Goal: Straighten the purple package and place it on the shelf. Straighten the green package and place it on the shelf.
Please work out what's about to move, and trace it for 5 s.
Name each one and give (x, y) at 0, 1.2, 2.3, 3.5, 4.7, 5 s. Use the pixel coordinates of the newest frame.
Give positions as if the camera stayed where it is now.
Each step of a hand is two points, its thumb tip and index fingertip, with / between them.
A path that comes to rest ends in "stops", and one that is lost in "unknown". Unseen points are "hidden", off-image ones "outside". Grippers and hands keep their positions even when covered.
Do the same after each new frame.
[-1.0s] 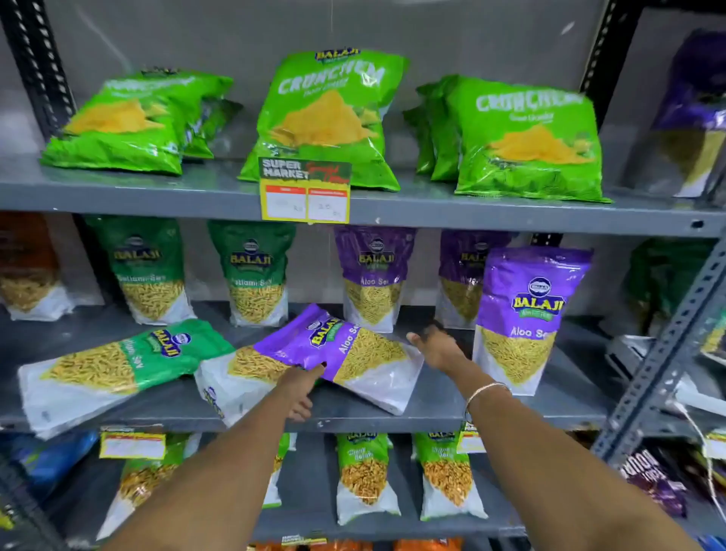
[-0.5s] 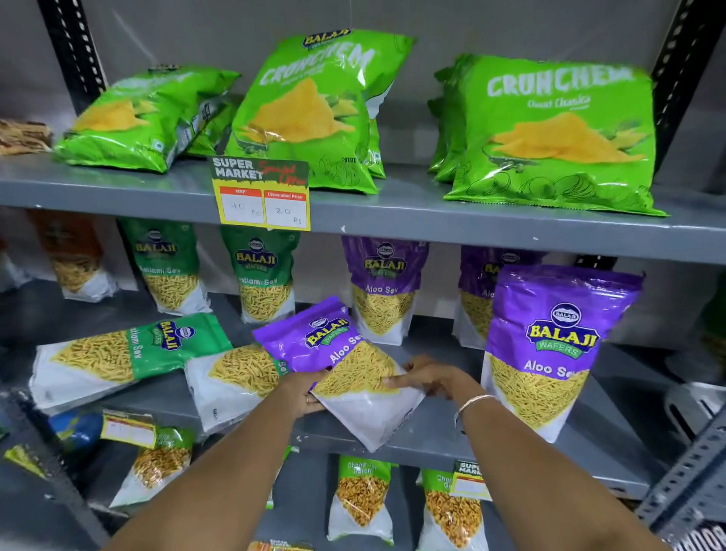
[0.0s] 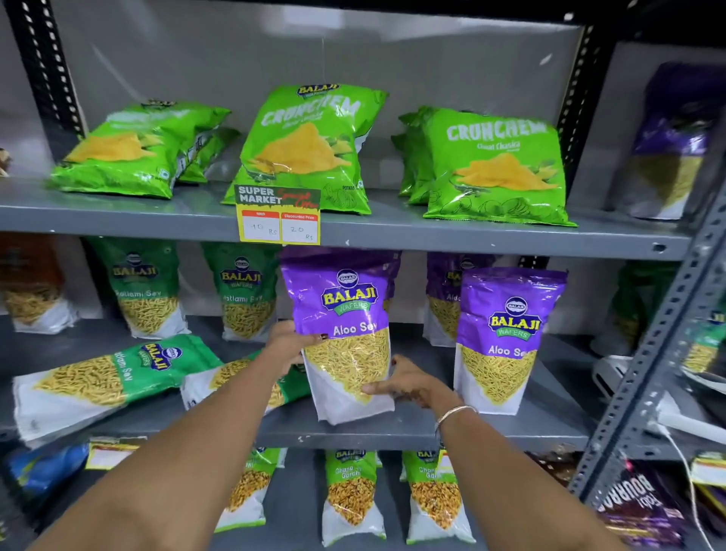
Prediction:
purple Aloo Sev package: (343, 335) (386, 337) stops
green Ratlami Sev package: (240, 378) (240, 378) (245, 382) (229, 335) stops
left hand: (323, 342)/(318, 331) (362, 348)/(359, 340) (209, 390)/(204, 382) (215, 399)/(201, 375) (68, 347)/(71, 341) (49, 371)/(62, 370)
right hand: (366, 390)/(374, 370) (388, 395)/(412, 375) (255, 399)/(250, 399) (236, 392)/(251, 359) (151, 397)/(158, 405) (117, 382)/(107, 393)

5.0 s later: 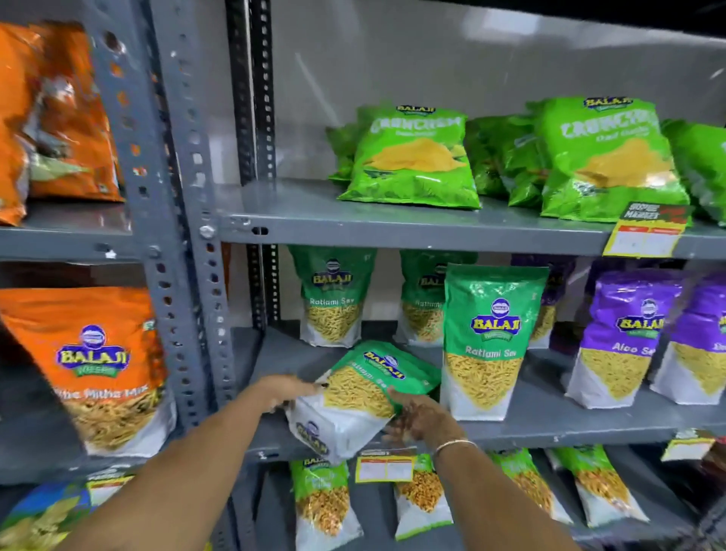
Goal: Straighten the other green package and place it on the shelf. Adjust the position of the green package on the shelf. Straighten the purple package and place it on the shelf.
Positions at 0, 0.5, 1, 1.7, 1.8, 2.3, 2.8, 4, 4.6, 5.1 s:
purple Aloo Sev package: (621, 339) (621, 339) (621, 339) (621, 339) (621, 339) (621, 339) (621, 339) (621, 339) (621, 339) (602, 336)
green Ratlami Sev package: (488, 341) (488, 341) (488, 341) (488, 341) (488, 341) (488, 341) (488, 341) (472, 340) stops
green Ratlami Sev package: (360, 395) (353, 369) (355, 341) (353, 343) (353, 344) (340, 347) (332, 349) stops
left hand: (323, 387)/(308, 384) (323, 433)/(312, 418) (341, 412)/(315, 384) (339, 416)/(314, 385) (335, 415)/(313, 383) (322, 416)/(299, 390) (308, 427)/(287, 422) (453, 405)/(429, 390) (520, 433)/(480, 432) (605, 403)/(564, 383)
right hand: (383, 393)/(381, 405) (374, 400)/(375, 390) (372, 384)/(373, 371) (364, 409)/(376, 388) (360, 415)/(373, 396) (349, 412)/(363, 392) (406, 411)/(430, 399) (479, 404)/(480, 386) (593, 417)/(610, 404) (619, 406)/(619, 387)

